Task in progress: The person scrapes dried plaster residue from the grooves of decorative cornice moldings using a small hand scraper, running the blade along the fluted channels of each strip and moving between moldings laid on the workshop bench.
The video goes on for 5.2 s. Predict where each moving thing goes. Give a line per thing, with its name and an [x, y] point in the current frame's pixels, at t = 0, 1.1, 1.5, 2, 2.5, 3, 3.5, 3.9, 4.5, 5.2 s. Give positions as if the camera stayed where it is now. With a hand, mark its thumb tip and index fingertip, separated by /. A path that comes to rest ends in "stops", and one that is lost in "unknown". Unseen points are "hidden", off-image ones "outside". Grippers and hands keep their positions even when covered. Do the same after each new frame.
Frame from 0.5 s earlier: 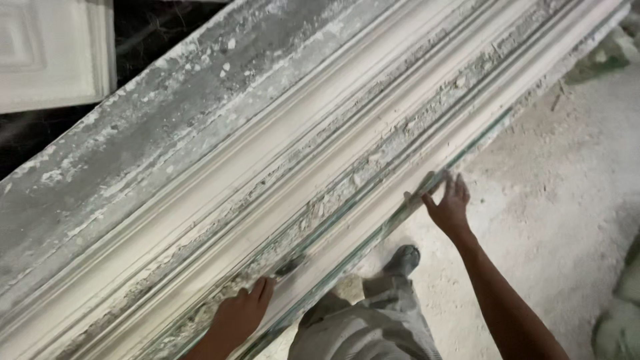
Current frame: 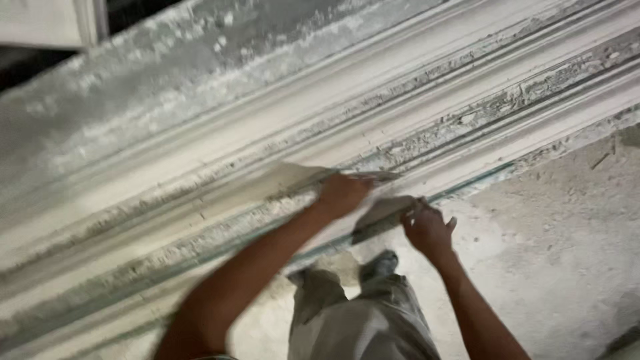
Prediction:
small dark hand scraper: [374, 177] [334, 217] [462, 158] [389, 188] [424, 153] [480, 122] [560, 112] [491, 138] [610, 89] [585, 99]
left hand: [369, 190]/[365, 187] [307, 244]/[321, 224] [458, 175]/[449, 175] [359, 214]/[370, 195] [418, 169]/[421, 156] [470, 139]/[465, 132] [539, 129]/[534, 130] [467, 153]/[476, 139] [587, 112]/[583, 113] [582, 117]/[577, 114]
right hand: [405, 219]/[416, 204] [448, 188]/[491, 165] [455, 188]/[490, 163] [542, 149]/[555, 145] [536, 140]/[579, 117] [538, 140]/[565, 115] [551, 135]/[576, 113] [593, 125]/[611, 105] [578, 130]/[602, 108] [625, 106]/outside

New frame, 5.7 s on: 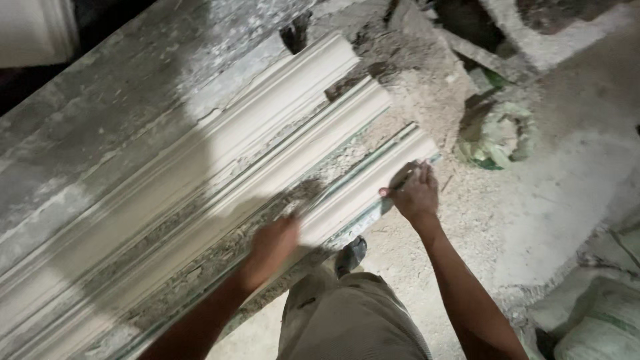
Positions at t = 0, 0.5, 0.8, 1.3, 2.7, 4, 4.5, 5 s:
small dark hand scraper: [301, 208] [355, 165] [346, 164] [400, 132] [250, 289] outside outside outside
left hand: [299, 223]/[301, 211] [345, 182]/[344, 181] [344, 183]/[344, 172] [382, 141]/[381, 140] [253, 310]/[251, 298] outside outside outside
right hand: [377, 191]/[421, 160] [379, 190]/[417, 159] [378, 191]/[420, 161] [377, 192]/[418, 161] [349, 156]/[354, 149] outside outside outside

